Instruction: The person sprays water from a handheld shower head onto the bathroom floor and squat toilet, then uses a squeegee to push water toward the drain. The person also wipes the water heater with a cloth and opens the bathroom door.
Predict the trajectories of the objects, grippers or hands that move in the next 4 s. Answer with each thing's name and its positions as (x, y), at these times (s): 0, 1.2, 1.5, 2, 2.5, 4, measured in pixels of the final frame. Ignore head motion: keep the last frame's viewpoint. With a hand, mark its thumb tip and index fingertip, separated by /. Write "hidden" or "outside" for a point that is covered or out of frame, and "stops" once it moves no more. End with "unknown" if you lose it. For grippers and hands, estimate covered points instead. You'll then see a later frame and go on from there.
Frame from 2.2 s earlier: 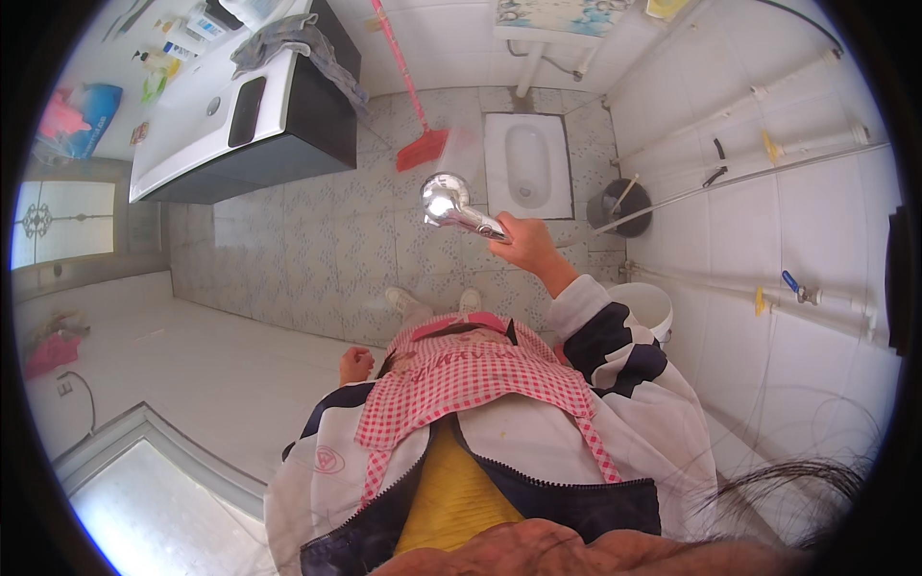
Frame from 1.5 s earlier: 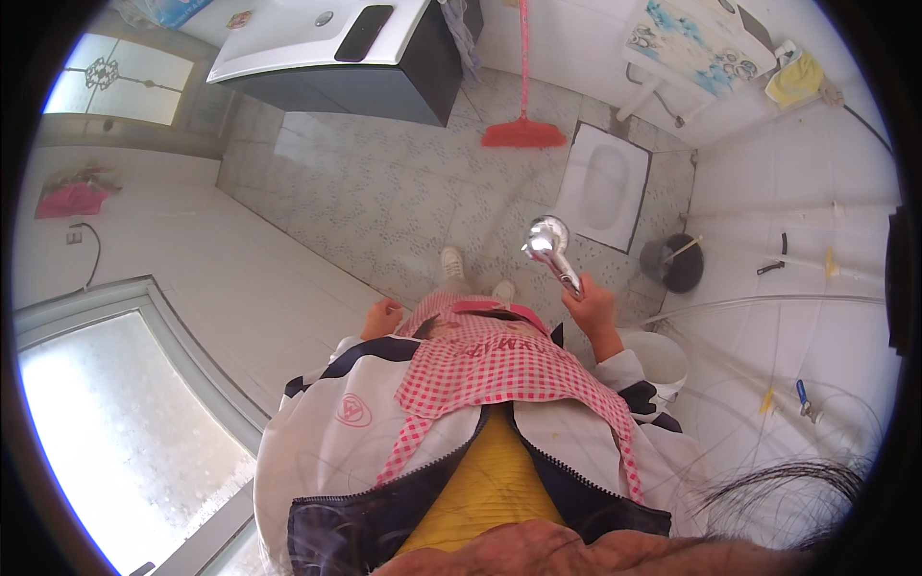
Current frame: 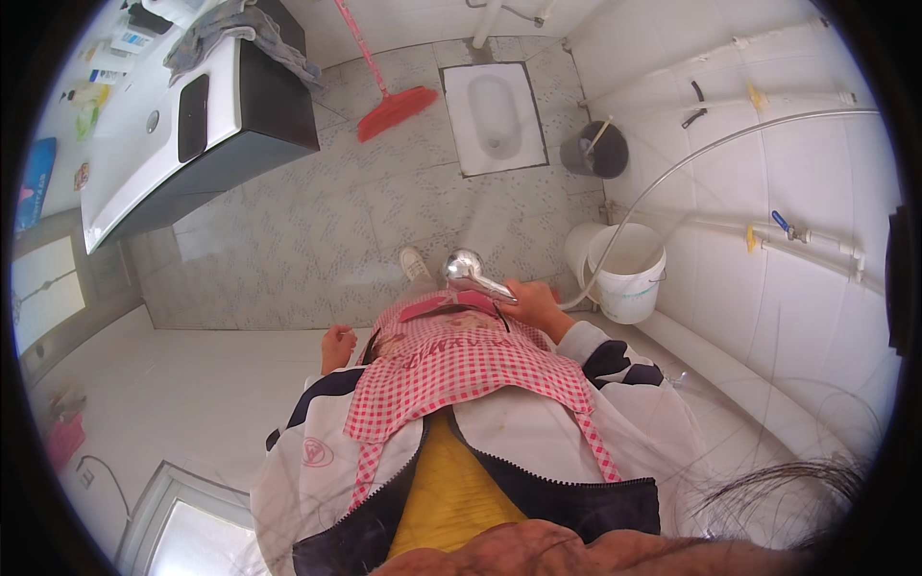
chrome handheld shower head: (473, 278) (435, 237) (386, 233) (236, 115) (142, 227) (179, 261)
left hand: (350, 333)/(349, 330) (352, 323)/(351, 319) (364, 304)/(361, 300) (357, 303)/(355, 302) (360, 310)/(360, 310) (355, 319)/(357, 320)
right hand: (497, 305)/(509, 291) (472, 264)/(482, 250) (432, 260)/(442, 245) (288, 242)/(310, 213) (218, 309)/(243, 286) (255, 321)/(263, 311)

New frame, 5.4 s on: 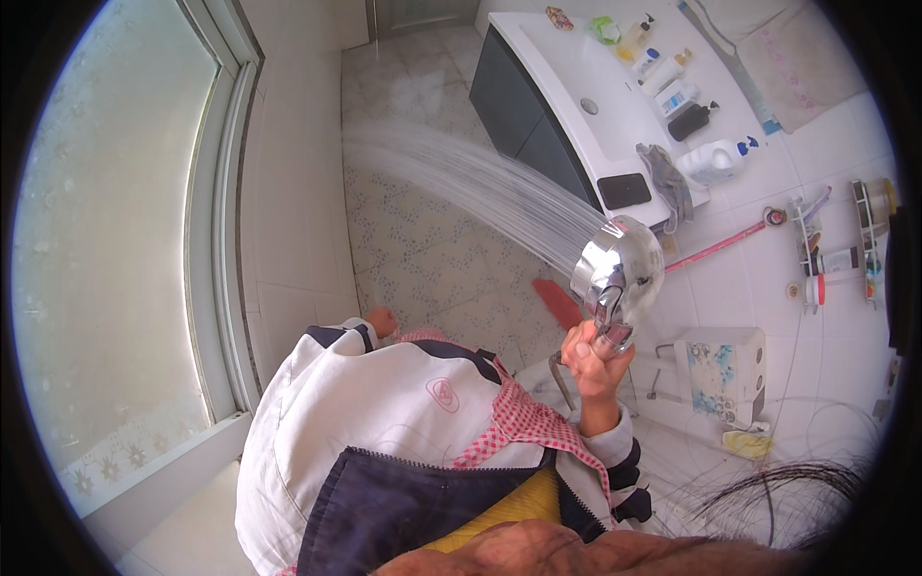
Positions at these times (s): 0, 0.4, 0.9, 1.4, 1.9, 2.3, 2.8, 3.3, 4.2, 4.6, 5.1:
chrome handheld shower head: (617, 282) (632, 302) (688, 278) (698, 263) (695, 265) (707, 258) (763, 224) (768, 225) (747, 215) (714, 206) (683, 216)
right hand: (578, 343)/(582, 341) (580, 351)/(591, 328) (613, 332)/(622, 342) (620, 315)/(631, 338) (619, 317)/(630, 337) (631, 310)/(637, 321) (679, 281)/(679, 279) (680, 281)/(685, 278) (666, 275)/(672, 270) (643, 276)/(650, 274) (619, 284)/(628, 282)

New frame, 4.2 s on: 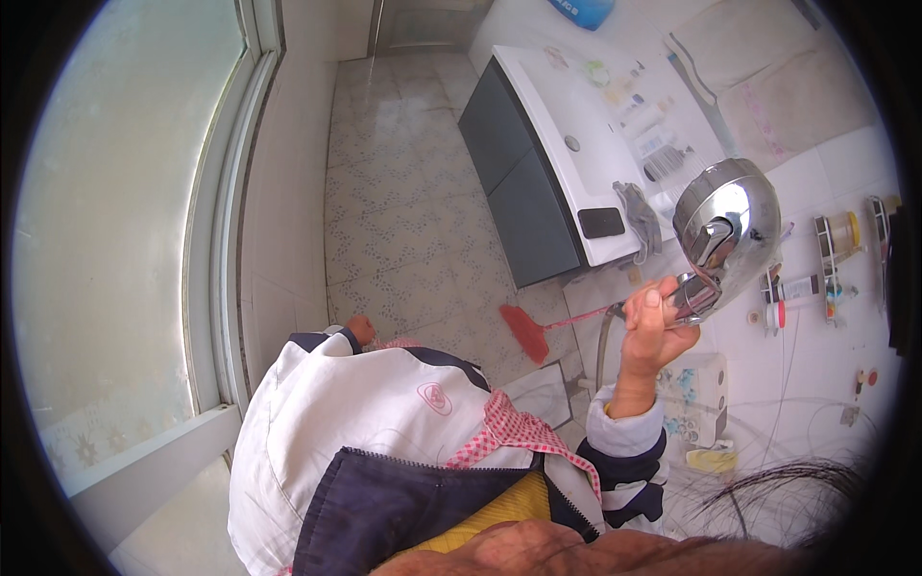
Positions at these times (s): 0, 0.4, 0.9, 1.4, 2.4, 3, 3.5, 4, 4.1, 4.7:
chrome handheld shower head: (720, 239) (692, 233) (664, 241) (620, 248) (462, 324) (452, 341) (501, 375) (523, 388) (527, 392) (615, 387)
left hand: (371, 332)/(370, 333) (371, 333)/(370, 335) (369, 331)/(367, 338) (367, 332)/(365, 335) (351, 338)/(349, 341) (349, 340)/(345, 338) (370, 351)/(366, 350) (386, 363)/(381, 361) (387, 365)/(383, 363) (391, 369)/(387, 366)
right hand: (651, 289)/(656, 286) (630, 291)/(635, 290) (607, 299)/(614, 298) (584, 305)/(587, 303) (482, 365)/(494, 359) (464, 383)/(476, 380) (501, 413)/(514, 409) (520, 423)/(533, 420) (523, 427)/(536, 424) (598, 413)/(599, 418)

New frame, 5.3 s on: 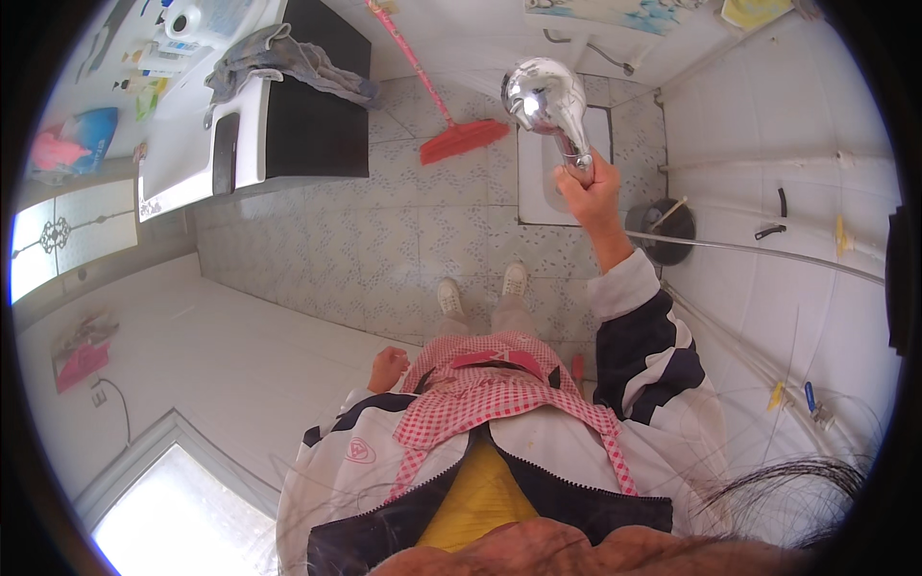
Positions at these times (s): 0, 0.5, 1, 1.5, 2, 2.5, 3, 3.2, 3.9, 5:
chrome handheld shower head: (553, 112) (637, 141) (633, 212) (563, 266) (485, 306) (475, 313) (408, 343) (406, 334) (417, 306) (517, 282)
left hand: (403, 356)/(403, 354) (404, 357)/(405, 355) (406, 359)/(407, 356) (407, 359)/(408, 358) (422, 350)/(421, 347) (422, 354)/(421, 350) (414, 363)/(413, 359) (405, 365)/(405, 360) (433, 346)/(446, 336) (537, 294)/(539, 290)
right hand: (559, 168)/(571, 173) (624, 196)/(631, 197) (621, 260)/(626, 261) (572, 308)/(585, 311) (521, 332)/(528, 323) (513, 340)/(520, 328) (453, 362)/(460, 349) (442, 358)/(451, 345) (445, 347)/(457, 337) (798, 357)/(789, 350)

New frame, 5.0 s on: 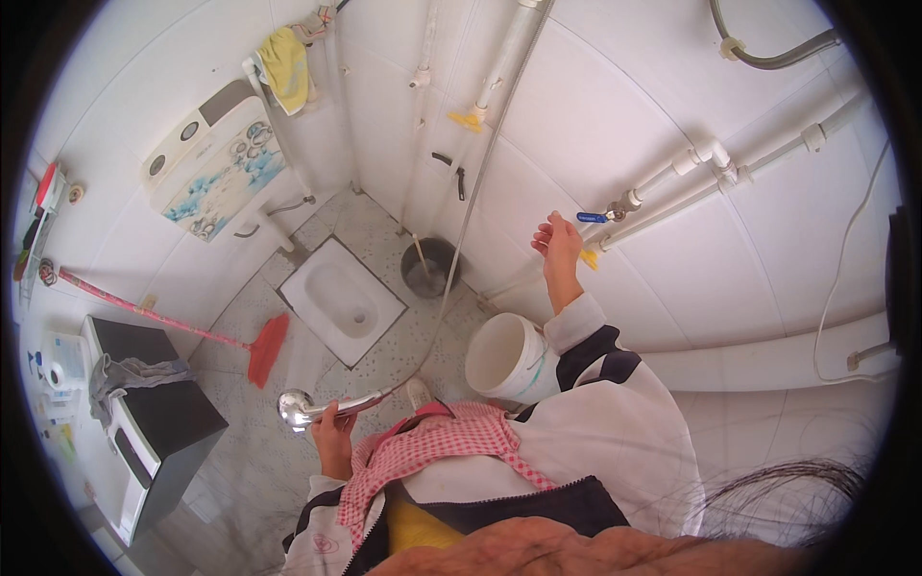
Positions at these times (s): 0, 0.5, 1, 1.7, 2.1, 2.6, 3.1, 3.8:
blue valve lever: (592, 217) (608, 216) (616, 222) (608, 223) (610, 224) (613, 218) hidden hidden
right hand: (558, 213)/(550, 220) (591, 207)/(587, 216) (602, 223)/(603, 241) (596, 224)/(598, 236) (595, 225)/(597, 236) (600, 207)/(593, 216) (611, 181)/(606, 187) (611, 181)/(598, 173)

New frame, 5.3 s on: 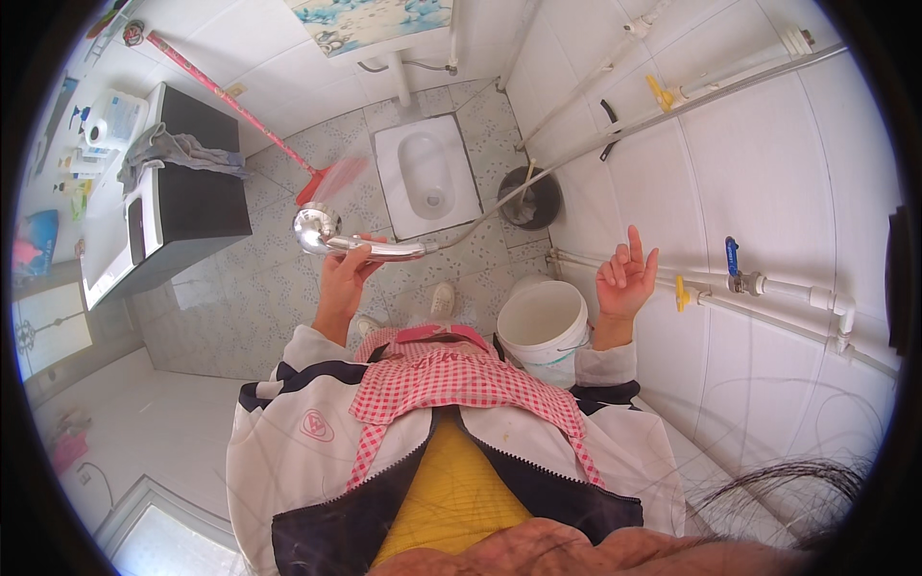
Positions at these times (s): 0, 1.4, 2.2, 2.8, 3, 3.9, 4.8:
chrome handheld shower head: (336, 239) (338, 279) (344, 270) (360, 201) (397, 64) outside outside
left hand: (363, 247)/(369, 237) (358, 284)/(364, 277) (367, 277)/(374, 270) (398, 231)/(402, 221) (418, 129)/(408, 106) (336, 22)/(330, 1) (293, 59)/(287, 54)
right hand: (657, 251)/(634, 226) (715, 255)/(721, 251) (727, 230)/(738, 229) (420, 265)/(426, 228) (411, 138)/(425, 96) outside outside

